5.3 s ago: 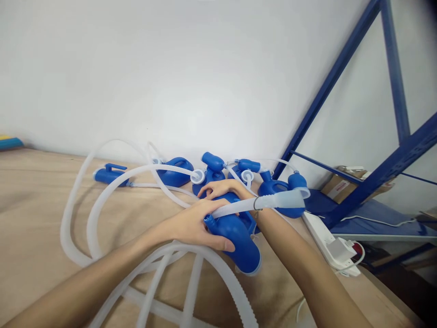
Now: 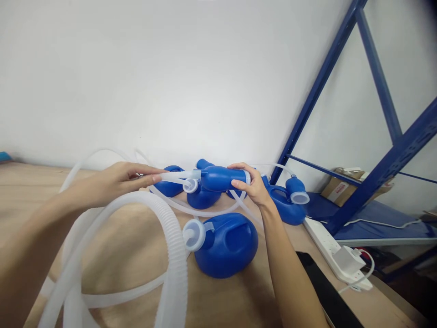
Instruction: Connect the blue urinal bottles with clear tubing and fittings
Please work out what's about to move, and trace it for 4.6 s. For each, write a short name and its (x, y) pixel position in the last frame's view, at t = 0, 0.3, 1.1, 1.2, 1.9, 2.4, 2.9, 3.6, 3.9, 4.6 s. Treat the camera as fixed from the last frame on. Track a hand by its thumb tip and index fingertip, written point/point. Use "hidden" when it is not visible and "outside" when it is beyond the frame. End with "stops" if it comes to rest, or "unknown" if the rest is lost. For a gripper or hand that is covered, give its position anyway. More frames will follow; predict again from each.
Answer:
clear corrugated hose: (140, 198) (144, 200) (132, 201) (136, 203) (117, 214) (128, 225) (121, 230) (125, 238) (124, 238) (120, 245)
left hand: (157, 177)/(160, 171) (159, 178)/(164, 171) (162, 175)/(165, 171) (164, 175)/(166, 172) (160, 182)/(172, 173) (170, 184)/(180, 178) (172, 183)/(175, 179) (172, 181)/(177, 183) (176, 184)/(180, 181) (173, 185)/(179, 183)
right hand: (230, 180)/(228, 170) (237, 179)/(233, 167) (238, 179)/(235, 167) (237, 180)/(234, 167) (225, 189)/(227, 171) (228, 188)/(228, 172) (235, 182)/(232, 168) (240, 177)/(233, 167) (242, 173)/(233, 166) (241, 176)/(233, 165)

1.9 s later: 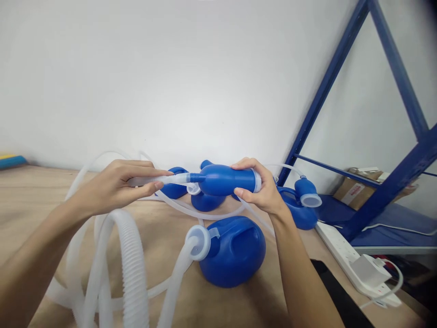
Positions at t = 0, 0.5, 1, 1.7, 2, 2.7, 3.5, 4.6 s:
blue urinal receiver cup with white rim: (227, 180) (228, 185) (232, 182) (234, 184) (235, 183) (234, 184) (235, 184) (231, 193)
clear corrugated hose: (119, 217) (131, 228) (122, 233) (126, 243) (125, 243) (121, 250) (119, 251) (102, 254)
left hand: (163, 183)/(176, 175) (174, 185)/(184, 179) (175, 184)/(179, 180) (175, 182)/(181, 185) (180, 186)/(183, 182) (177, 186)/(182, 184) (183, 191)/(191, 181) (197, 190)/(178, 217)
right hand: (231, 191)/(233, 172) (234, 190)/(234, 173) (241, 184)/(238, 169) (247, 178)/(239, 168) (249, 174)/(239, 167) (248, 177)/(239, 166) (245, 183)/(241, 169) (225, 200)/(239, 189)

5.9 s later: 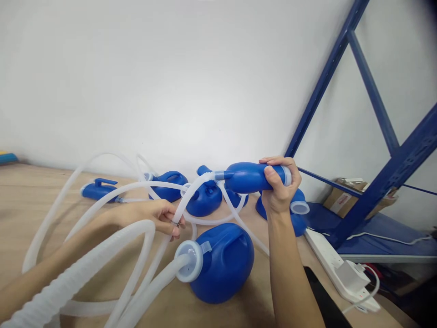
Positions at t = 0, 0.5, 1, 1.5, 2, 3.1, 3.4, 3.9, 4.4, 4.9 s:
blue urinal receiver cup with white rim: (253, 178) (232, 187) (229, 179) (230, 180) (228, 180) (223, 182) (230, 181) (225, 181) (217, 185) (218, 184)
clear corrugated hose: (140, 228) (144, 229) (143, 227) (149, 240) (150, 239) (136, 249) (134, 247) stops
right hand: (263, 167)/(267, 166) (237, 177)/(241, 165) (237, 174)/(249, 161) (238, 170)/(246, 163) (236, 168)/(244, 162) (227, 175)/(239, 164) (235, 173)/(247, 162) (230, 174)/(245, 164) (221, 177)/(236, 170) (223, 179)/(238, 169)

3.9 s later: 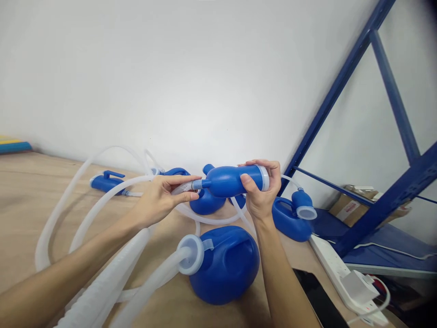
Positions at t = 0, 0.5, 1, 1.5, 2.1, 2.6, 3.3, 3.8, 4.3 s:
blue urinal receiver cup with white rim: (235, 180) (226, 184) (228, 184) (224, 186) (222, 188) (221, 189) (229, 183) (216, 170) (217, 169)
clear corrugated hose: (143, 237) (142, 242) (143, 240) (149, 239) (133, 242) (133, 246) (137, 239) (129, 227) (124, 233)
left hand: (202, 194)/(204, 177) (191, 187)/(199, 178) (186, 186)/(200, 173) (178, 186)/(190, 185) (177, 188)/(189, 193) (179, 189)/(185, 191) (195, 189)/(197, 182) (187, 172)/(178, 186) (191, 174)/(176, 190)
right hand: (241, 174)/(257, 165) (232, 177)/(246, 170) (234, 178)/(249, 170) (230, 179)/(246, 171) (230, 180)/(242, 172) (228, 180)/(242, 172) (238, 173)/(249, 168) (229, 181)/(249, 144) (218, 185)/(242, 146)

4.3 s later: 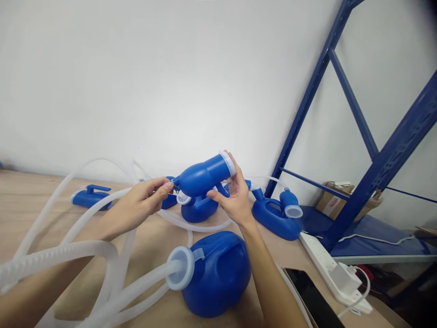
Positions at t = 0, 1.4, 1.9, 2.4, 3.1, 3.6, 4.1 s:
blue urinal receiver cup with white rim: (203, 176) (248, 231) (237, 237) (217, 261) (210, 248) (216, 236) (216, 246)
blue urinal bottle with handle: (216, 273) (216, 273) (211, 280) (206, 287) (195, 280) (195, 280) (199, 285)
clear corrugated hose: (108, 250) (155, 232) (150, 228) (121, 216) (112, 215) (123, 211) (102, 257)
left hand: (178, 183)/(164, 200) (219, 216)/(211, 225) (215, 221)/(206, 229) (185, 219)/(181, 219) (164, 219)/(179, 216) (135, 177)/(151, 178) (179, 319)/(199, 288)
right hand: (205, 192)/(225, 153) (244, 168)/(222, 174) unknown

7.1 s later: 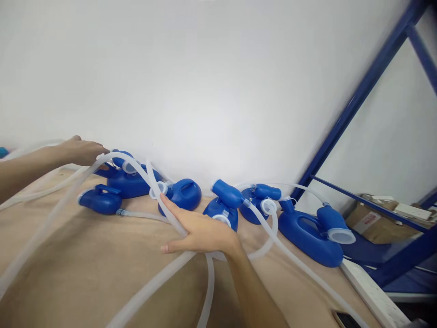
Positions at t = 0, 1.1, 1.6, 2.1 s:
clear corrugated hose: (41, 169) (3, 174) stops
blue urinal bottle with handle: (182, 196) (182, 200) (169, 226) (179, 255)
clear corrugated hose: (61, 202) (55, 210) hidden hidden
left hand: (110, 157)/(106, 153) (166, 204)/(163, 181) unknown
right hand: (162, 249)/(156, 204) (196, 205)/(193, 194) (199, 213)/(193, 194) (176, 229)/(173, 213)

